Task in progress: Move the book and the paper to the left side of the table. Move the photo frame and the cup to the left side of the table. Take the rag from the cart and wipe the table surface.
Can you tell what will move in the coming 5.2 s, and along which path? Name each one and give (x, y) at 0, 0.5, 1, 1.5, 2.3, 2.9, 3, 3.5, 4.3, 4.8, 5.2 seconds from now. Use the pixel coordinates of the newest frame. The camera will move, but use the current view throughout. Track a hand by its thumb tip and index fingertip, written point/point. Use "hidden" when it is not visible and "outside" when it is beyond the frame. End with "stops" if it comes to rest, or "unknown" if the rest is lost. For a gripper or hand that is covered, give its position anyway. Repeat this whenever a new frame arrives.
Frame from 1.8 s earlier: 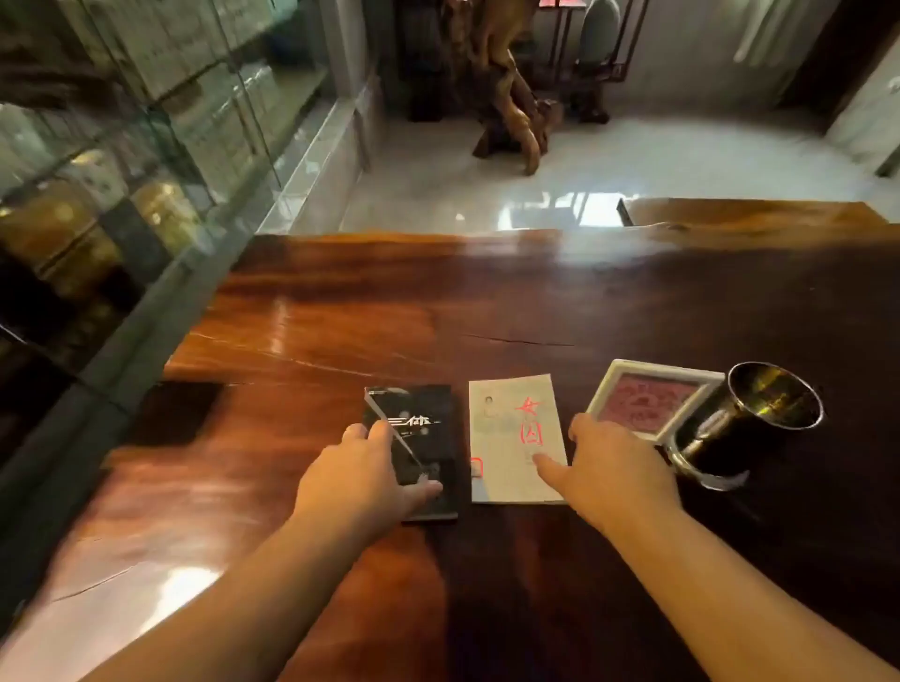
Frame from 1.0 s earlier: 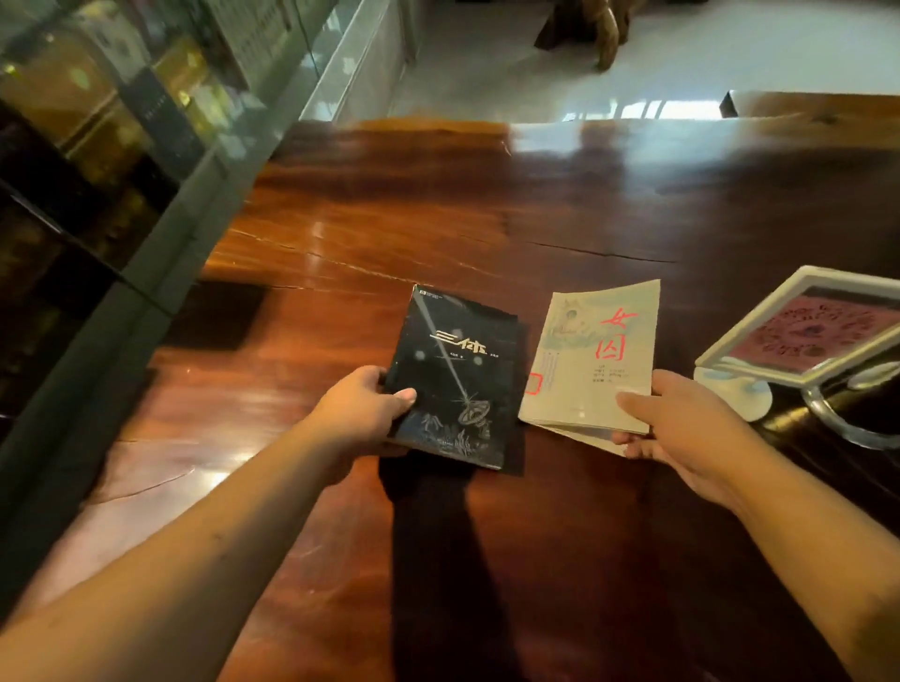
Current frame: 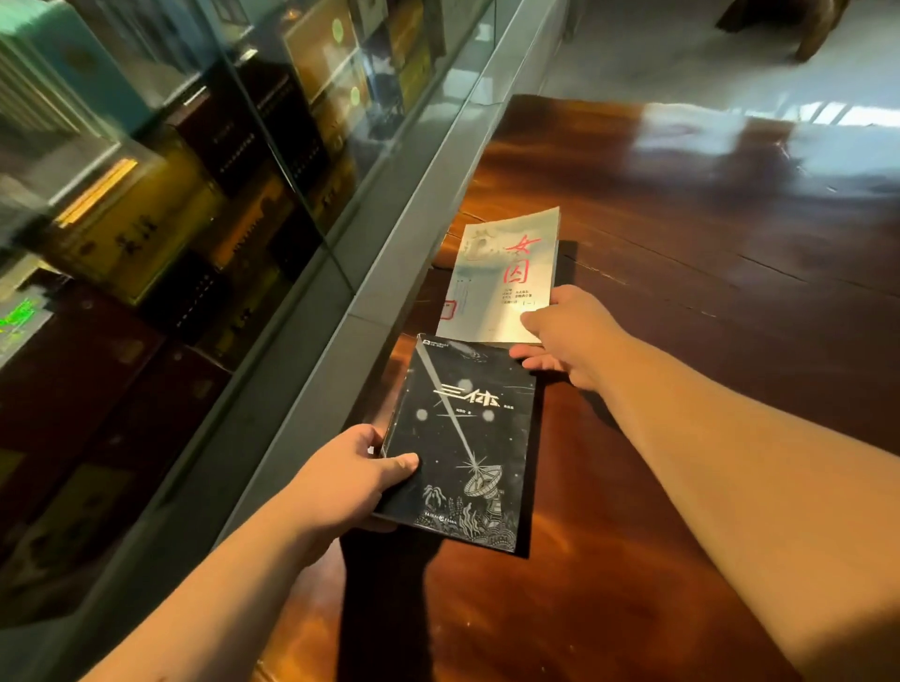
cream booklet with red characters: (501, 278) (511, 298) stops
white photo frame with red picture: outside outside outside outside (718, 252) (647, 265) (649, 263) (628, 263) stops
shiny metal cup: outside outside outside outside (845, 277) (767, 300) (774, 300) (768, 294) stops
left hand: (416, 457)/(400, 456) (522, 422)/(453, 355) outside outside (736, 200)/(755, 197) (671, 225)/(671, 218) (696, 248)/(677, 197) outside unknown
right hand: (526, 317)/(528, 304) (632, 351)/(668, 275) outside outside outside (858, 294)/(835, 292) (855, 303)/(858, 277) unknown

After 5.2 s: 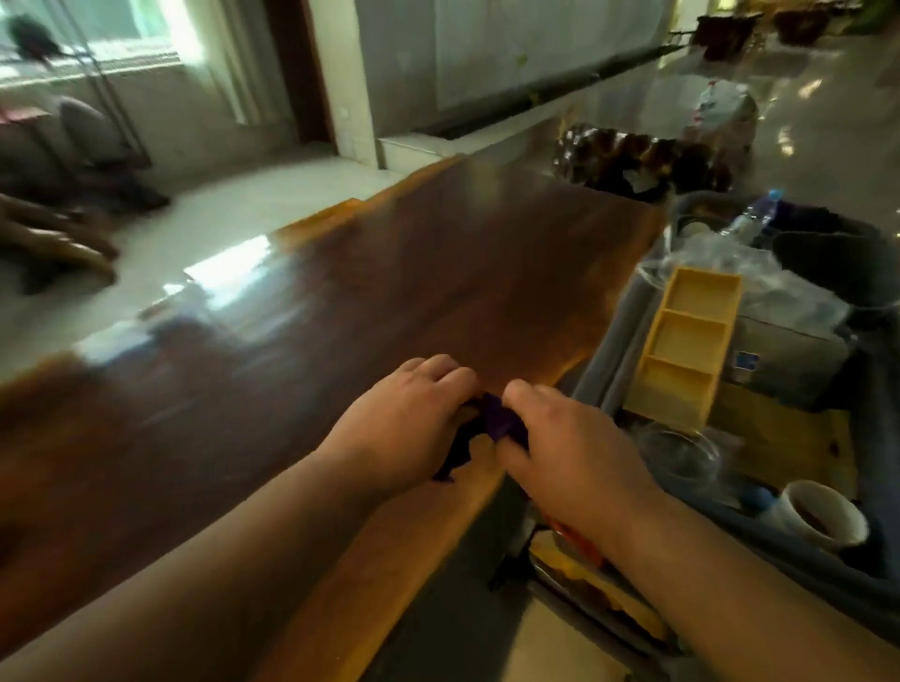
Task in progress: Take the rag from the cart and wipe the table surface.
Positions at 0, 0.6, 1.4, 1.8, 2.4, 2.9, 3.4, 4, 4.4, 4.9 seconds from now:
purple rag: (485, 426) outside outside outside outside outside outside (253, 493) (170, 560) (178, 564)
left hand: (475, 419)/(485, 396) outside outside outside outside outside outside (144, 631)/(85, 608) stops
right hand: (486, 432)/(501, 426) outside outside outside outside outside outside (214, 485)/(209, 457) (163, 564)/(135, 561) (167, 569)/(138, 568)

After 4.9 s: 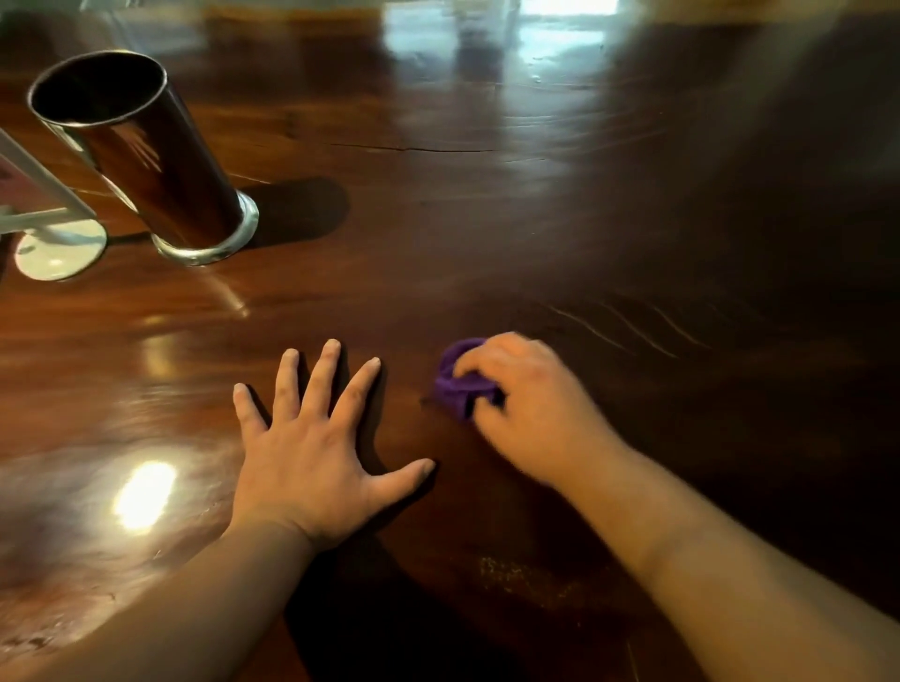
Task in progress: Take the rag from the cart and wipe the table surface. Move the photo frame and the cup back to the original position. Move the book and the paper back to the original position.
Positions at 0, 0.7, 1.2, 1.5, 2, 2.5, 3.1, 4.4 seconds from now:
white photo frame with red picture: (21, 190) (21, 190) (21, 190) (21, 190) (21, 190) (52, 153) (460, 150) hidden
shiny metal cup: (152, 159) (152, 159) (152, 159) (152, 159) (152, 159) (228, 135) (588, 164) hidden
purple rag: (467, 380) (452, 348) (334, 443) (234, 558) (279, 534) stops
left hand: (428, 458)/(374, 360) (430, 459)/(376, 361) (207, 568)/(177, 496) (70, 672)/(58, 605) outside outside (459, 50)/(454, 47) outside
right hand: (488, 407)/(458, 374) (453, 361)/(428, 322) (295, 475)/(255, 447) (120, 635)/(76, 614) (49, 177)/outside (187, 97)/(194, 106) (618, 147)/(617, 149) outside

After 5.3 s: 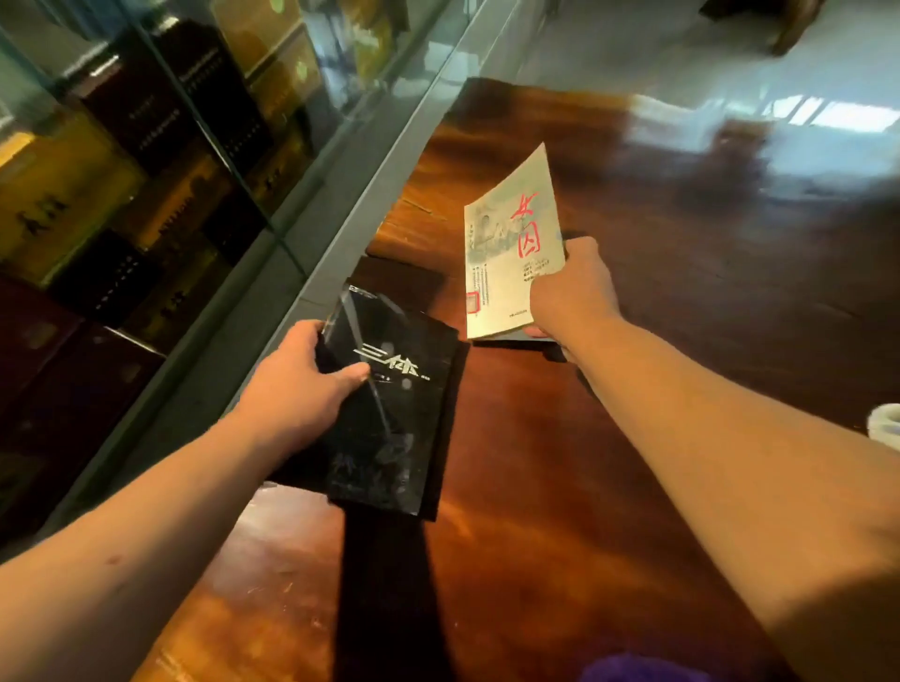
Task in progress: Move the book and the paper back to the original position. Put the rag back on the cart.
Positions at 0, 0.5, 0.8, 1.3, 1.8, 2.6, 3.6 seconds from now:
black book: (373, 398) (609, 356) (632, 385) (643, 397) (643, 397) hidden hidden
cream booklet with red characters: (512, 256) (776, 392) (780, 403) (773, 395) (773, 395) hidden hidden
purple rag: (644, 669) (644, 669) (644, 669) (644, 669) (644, 669) outside hidden
left hand: (364, 365)/(335, 338) (609, 317)/(564, 294) (643, 360)/(588, 331) (727, 433)/(699, 353) outside unknown
right hand: (537, 274)/(557, 246) (850, 437)/(851, 402) (849, 451)/(870, 424) (825, 479)/(853, 388) outside unknown

